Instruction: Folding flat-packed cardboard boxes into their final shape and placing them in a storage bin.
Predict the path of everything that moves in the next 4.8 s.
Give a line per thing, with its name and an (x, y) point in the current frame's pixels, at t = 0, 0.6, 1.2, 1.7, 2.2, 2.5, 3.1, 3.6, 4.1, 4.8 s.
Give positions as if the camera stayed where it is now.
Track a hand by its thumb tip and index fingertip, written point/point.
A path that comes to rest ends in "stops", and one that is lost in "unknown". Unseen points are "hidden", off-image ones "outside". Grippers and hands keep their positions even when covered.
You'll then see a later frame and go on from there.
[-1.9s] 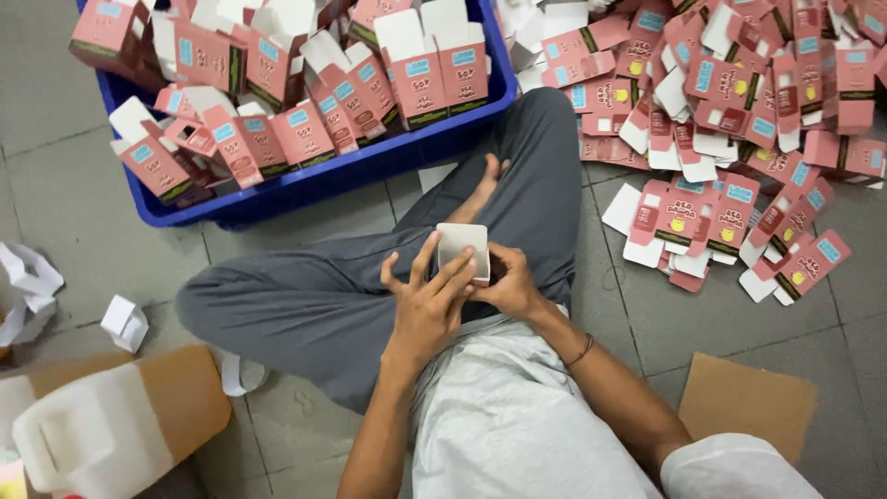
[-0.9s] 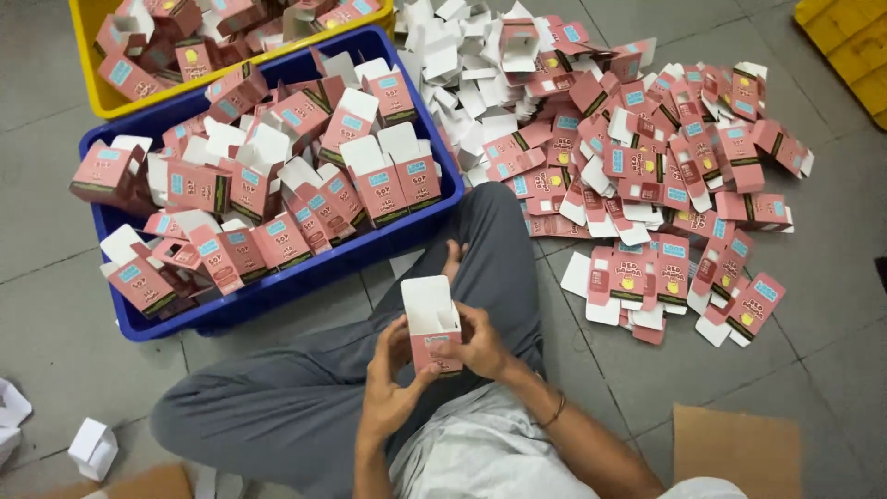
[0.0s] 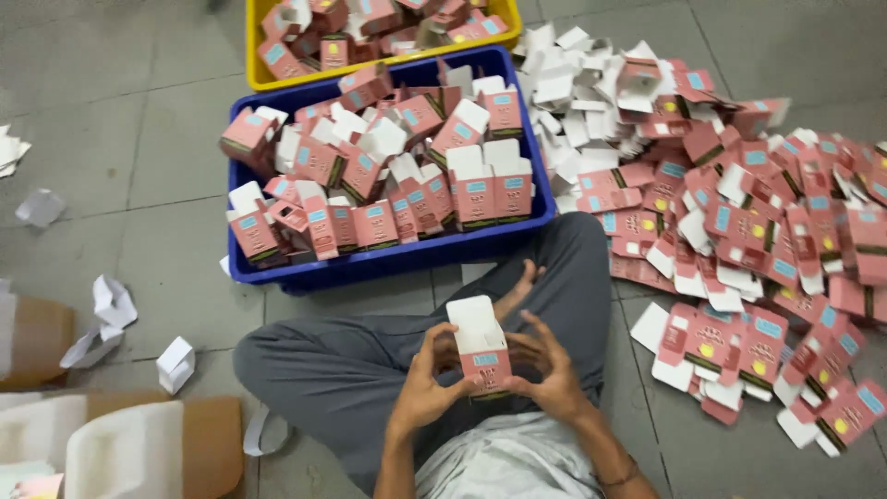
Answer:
pink cardboard box: (481, 351) (379, 208) (344, 106) stops
pink cardboard box: (699, 348) (699, 348) (699, 348) (699, 348) (712, 334) (726, 336) (574, 334) (498, 338) (481, 339) (400, 341)
white cardboard insert: (650, 327) (650, 327) (650, 327) (650, 327) (650, 327) (650, 327) (650, 327) (639, 332) (649, 299) (435, 288)
left hand: (476, 386)/(457, 329) (391, 225)/(349, 220) (441, 299)/(426, 272) (488, 343)/(478, 329) (484, 341)/(473, 328) (484, 339)/(472, 325) (553, 353)/(542, 330) (479, 346)/(476, 334) (465, 347)/(463, 333) (387, 356)/(385, 342)
right hand: (505, 388)/(523, 314) (537, 340)/(551, 308) (545, 335)/(547, 311) (703, 342)/(744, 335) (696, 330)/(746, 328) (719, 350)/(758, 337) (571, 348)/(598, 315) (639, 344)/(647, 307) (651, 303)/(662, 285) (431, 289)/(438, 264)

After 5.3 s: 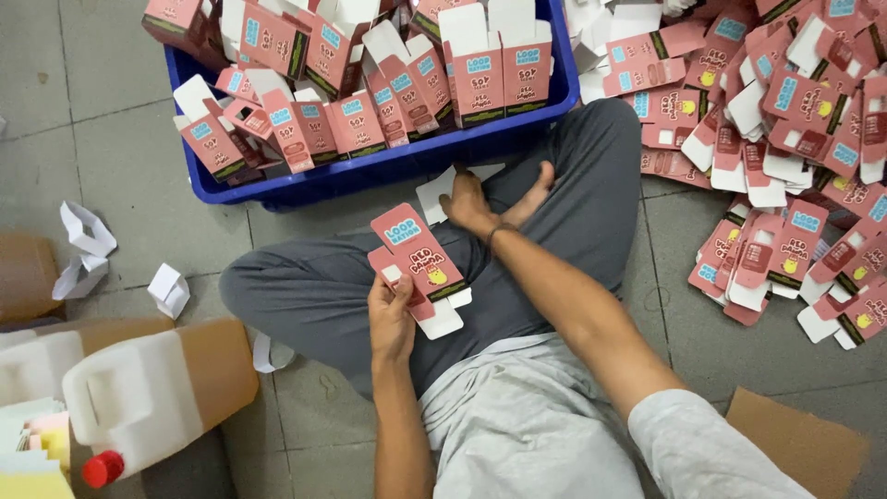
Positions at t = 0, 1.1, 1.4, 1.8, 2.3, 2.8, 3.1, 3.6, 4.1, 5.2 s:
pink cardboard box: (417, 268) (674, 154) (715, 166) (609, 233) (585, 233) (584, 220) (585, 212) (618, 216) (618, 216) (611, 218)
white cardboard insert: (437, 197) (566, 75) (566, 75) (566, 75) (566, 75) (566, 75) (566, 75) (566, 75) hidden hidden
bunch of white cardboard inserts: hidden hidden hidden outside outside (561, 0) outside (567, 18) (467, 223) (478, 176)
left hand: (406, 277)/(403, 262) (593, 150)/(577, 112) (632, 38)/outside (591, 60)/outside (560, 46)/outside (565, 38)/(569, 18) outside (505, 114)/(543, 35) (445, 281)/(473, 220) (578, 121)/(585, 59)
right hand: (441, 193)/(453, 170) (680, 146)/(687, 141) (732, 158)/(721, 151) (626, 231)/(622, 229) (588, 224)/(588, 229) (583, 210)/(580, 220) (590, 205)/(586, 213) (625, 210)/(628, 206) (626, 209)/(626, 207) (602, 210)/(597, 219)

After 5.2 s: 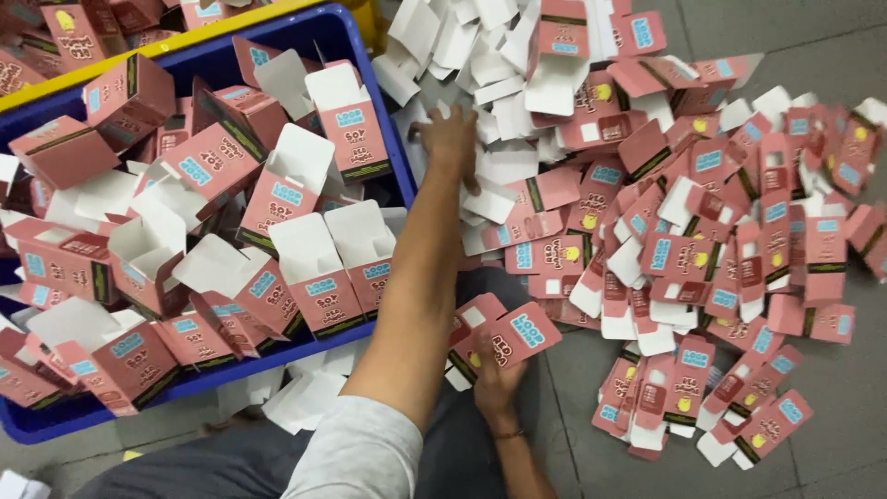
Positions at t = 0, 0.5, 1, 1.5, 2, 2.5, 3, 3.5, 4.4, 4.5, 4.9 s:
pink cardboard box: (499, 338) (493, 339) (486, 337) (495, 332) (502, 322) (507, 326) (499, 328) (479, 370) outside outside (356, 491)
bunch of white cardboard inserts: (471, 139) (486, 151) (495, 135) (441, 200) outside (303, 390) (261, 437) outside stops
left hand: (468, 192)/(472, 112) (467, 182)/(465, 158) (476, 153)/(470, 121) (406, 211)/(390, 128) (258, 478)/(247, 447) (331, 355)/(320, 323) (327, 446)/(307, 396) (240, 407)/(231, 399) outside/(306, 491) outside/(319, 498) outside/(314, 479)
right hand: (485, 338)/(482, 343) (481, 339)/(482, 340) (484, 338)/(485, 339) (497, 331)/(500, 323) (503, 322)/(517, 310) (510, 320)/(523, 315) (502, 321)/(513, 319) (485, 364)/(492, 366) outside/(344, 496) outside/(344, 497) outside/(369, 421)

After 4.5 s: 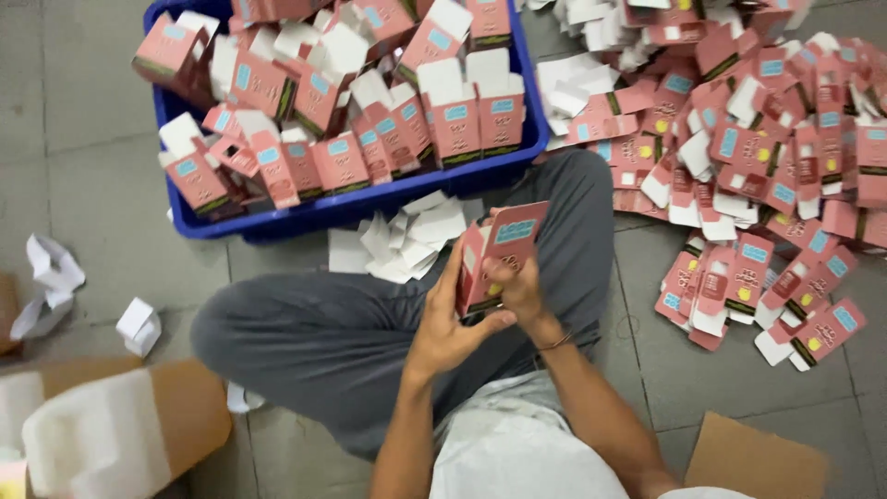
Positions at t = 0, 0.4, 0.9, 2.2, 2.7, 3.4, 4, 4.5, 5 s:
pink cardboard box: (499, 258) (486, 259) (493, 279) (463, 295) (464, 310) (457, 302) (466, 293) (466, 233) (425, 147)
left hand: (519, 323)/(469, 239) (486, 304)/(460, 238) (470, 292)/(468, 256) (462, 324)/(441, 277) (462, 322)/(449, 290) (451, 321)/(437, 283) (457, 309)/(450, 273) (451, 245)/(442, 213) (467, 187)/(389, 111)
right hand: (481, 252)/(491, 229) (473, 271)/(493, 221) (523, 274)/(484, 222) (478, 324)/(480, 264) (488, 332)/(481, 282) (487, 337)/(476, 272) (487, 328)/(481, 266) (478, 272)/(487, 207) (446, 178)/(466, 131)

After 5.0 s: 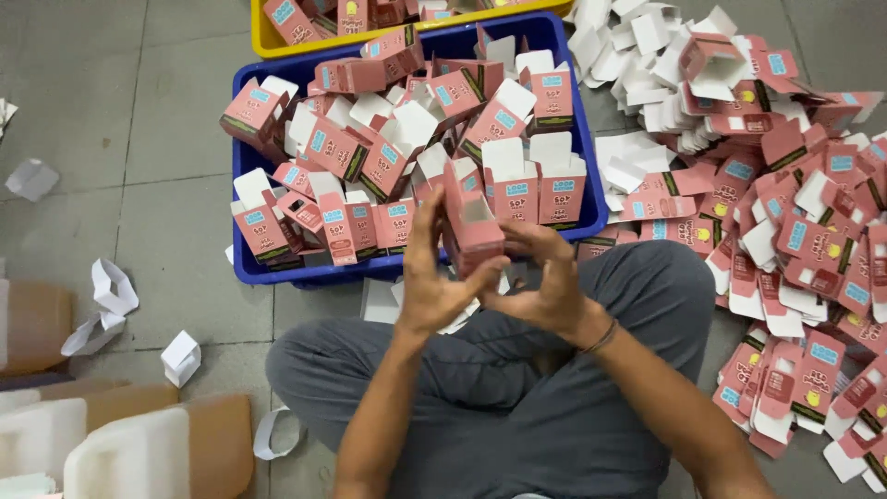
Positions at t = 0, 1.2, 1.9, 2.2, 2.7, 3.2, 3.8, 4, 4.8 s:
pink cardboard box: (473, 222) (493, 300) (484, 298) (480, 301) (485, 304) (489, 311) (502, 292) (500, 280) (533, 250)
left hand: (511, 265)/(442, 188) (480, 287)/(475, 268) (481, 280)/(472, 264) (472, 273)/(474, 266) (478, 280)/(484, 264) (484, 278)/(488, 264) (481, 302)/(485, 263) (490, 316)/(464, 246) (474, 312)/(475, 307)
right hand: (489, 251)/(515, 211) (488, 302)/(500, 266) (482, 300)/(504, 262) (478, 307)/(493, 268) (483, 300)/(501, 276) (484, 295)/(498, 274) (502, 281)/(486, 242) (520, 339)/(506, 268) (519, 278)/(536, 250)

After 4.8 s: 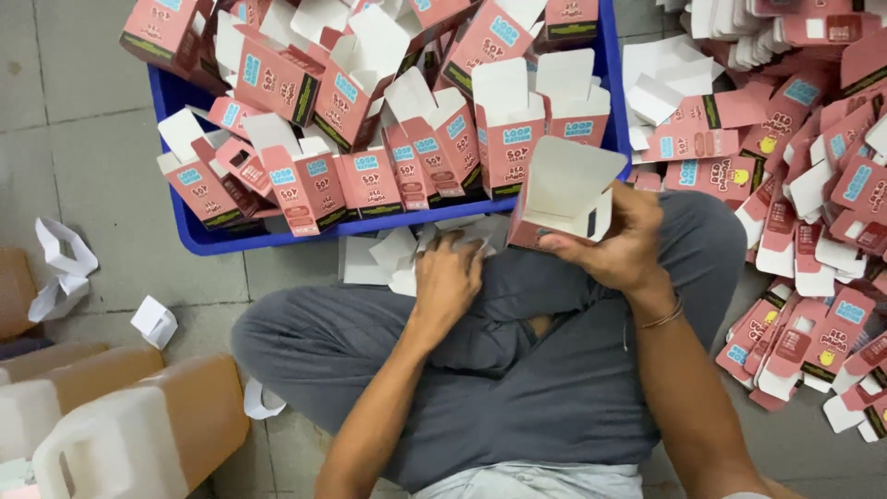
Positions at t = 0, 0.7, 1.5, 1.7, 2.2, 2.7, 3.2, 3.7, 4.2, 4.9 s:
pink cardboard box: (564, 198) (548, 213) (530, 244) (528, 239) (535, 240) (538, 219) (547, 214) (575, 208) (547, 178) hidden
white cardboard insert: (464, 245) (467, 279) (510, 252) (530, 239) (546, 255) (547, 237) (555, 228) (573, 221) hidden hidden
left hand: (481, 252)/(483, 244) (448, 309)/(446, 293) (528, 275)/(552, 231) (525, 262)/(554, 225) (548, 288)/(552, 248) (568, 258)/(565, 233) (579, 286)/(569, 236) (556, 281)/(551, 232) (537, 242)/(504, 155) (469, 60)/(465, 48)
right hand: (543, 237)/(567, 197) (528, 249)/(559, 193) (516, 272)/(535, 224) (519, 276)/(536, 220) (529, 272)/(546, 213) (532, 268)/(550, 201) (532, 238)/(557, 197) (544, 251)/(579, 200) (655, 247)/(615, 122) (756, 193)/(776, 168)

